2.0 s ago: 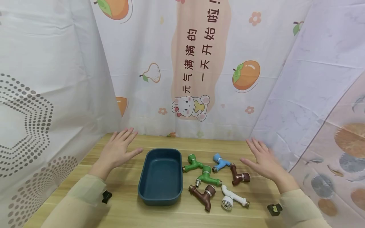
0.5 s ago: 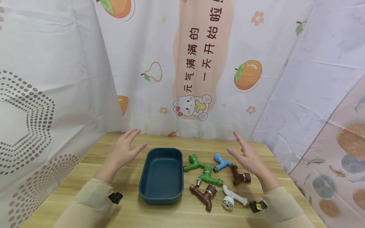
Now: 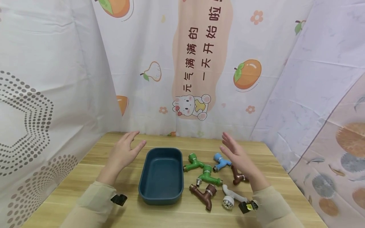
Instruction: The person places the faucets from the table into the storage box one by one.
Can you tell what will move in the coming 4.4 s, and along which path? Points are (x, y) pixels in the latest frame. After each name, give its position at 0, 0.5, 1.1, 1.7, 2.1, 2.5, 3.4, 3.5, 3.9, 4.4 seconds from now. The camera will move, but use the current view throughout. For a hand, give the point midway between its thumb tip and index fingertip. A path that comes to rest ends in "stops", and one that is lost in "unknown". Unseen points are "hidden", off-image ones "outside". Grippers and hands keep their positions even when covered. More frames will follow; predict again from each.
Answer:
left hand: (139, 137) (139, 138) (141, 142) (143, 151) (143, 156) (143, 162) (143, 164) (143, 163) stops
right hand: (222, 140) (215, 142) (207, 144) (200, 147) (195, 150) (190, 154) (185, 157) (186, 157) (190, 154) (201, 148)

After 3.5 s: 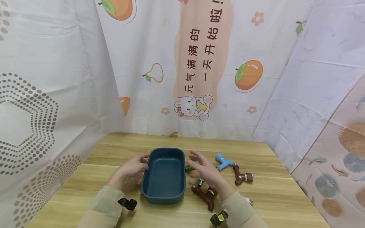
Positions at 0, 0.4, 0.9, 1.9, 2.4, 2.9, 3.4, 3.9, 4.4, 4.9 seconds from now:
right hand: (188, 157) (192, 154) (203, 148) (221, 150) (229, 154) (236, 162) (238, 170) (237, 175) stops

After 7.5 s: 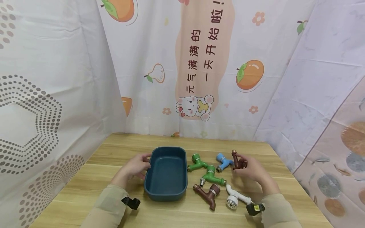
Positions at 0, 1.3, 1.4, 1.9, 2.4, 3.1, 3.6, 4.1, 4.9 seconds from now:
dark brown faucet: (238, 162) (233, 155) (231, 155) (225, 153) (215, 153) (205, 152) (194, 151) (182, 154) (171, 157)
right hand: (235, 164) (230, 156) (228, 156) (221, 155) (211, 154) (200, 153) (189, 153) (176, 157) (166, 161)

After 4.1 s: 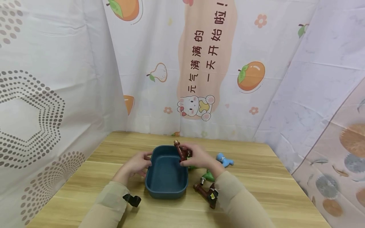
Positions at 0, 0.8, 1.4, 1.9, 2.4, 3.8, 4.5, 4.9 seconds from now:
dark brown faucet: (182, 153) (172, 155) (171, 164) stops
right hand: (177, 156) (167, 160) (170, 157) (174, 155) (180, 154) (209, 155) (221, 161) (225, 167)

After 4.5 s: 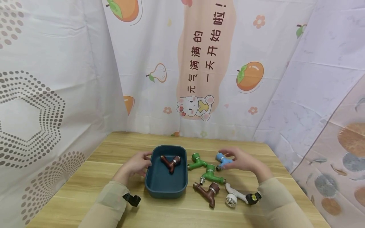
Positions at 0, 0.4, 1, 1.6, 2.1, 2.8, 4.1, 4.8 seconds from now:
white faucet: (234, 194) (234, 194) (234, 194) (234, 194) (235, 195) (235, 192) (233, 189) (232, 182)
right hand: (220, 160) (224, 166) (230, 177) (233, 187) (233, 191) (233, 189) (232, 187) (231, 178)

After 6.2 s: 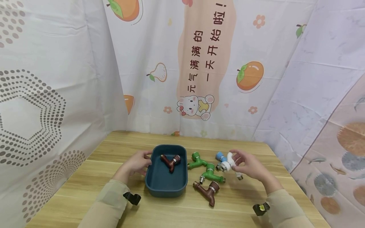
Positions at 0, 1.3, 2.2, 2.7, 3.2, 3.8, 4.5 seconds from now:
white faucet: (229, 163) (216, 155) (204, 151) (197, 147) (190, 145) (183, 144) (174, 146)
right hand: (230, 162) (217, 155) (205, 148) (198, 146) (191, 144) (183, 143) (174, 144)

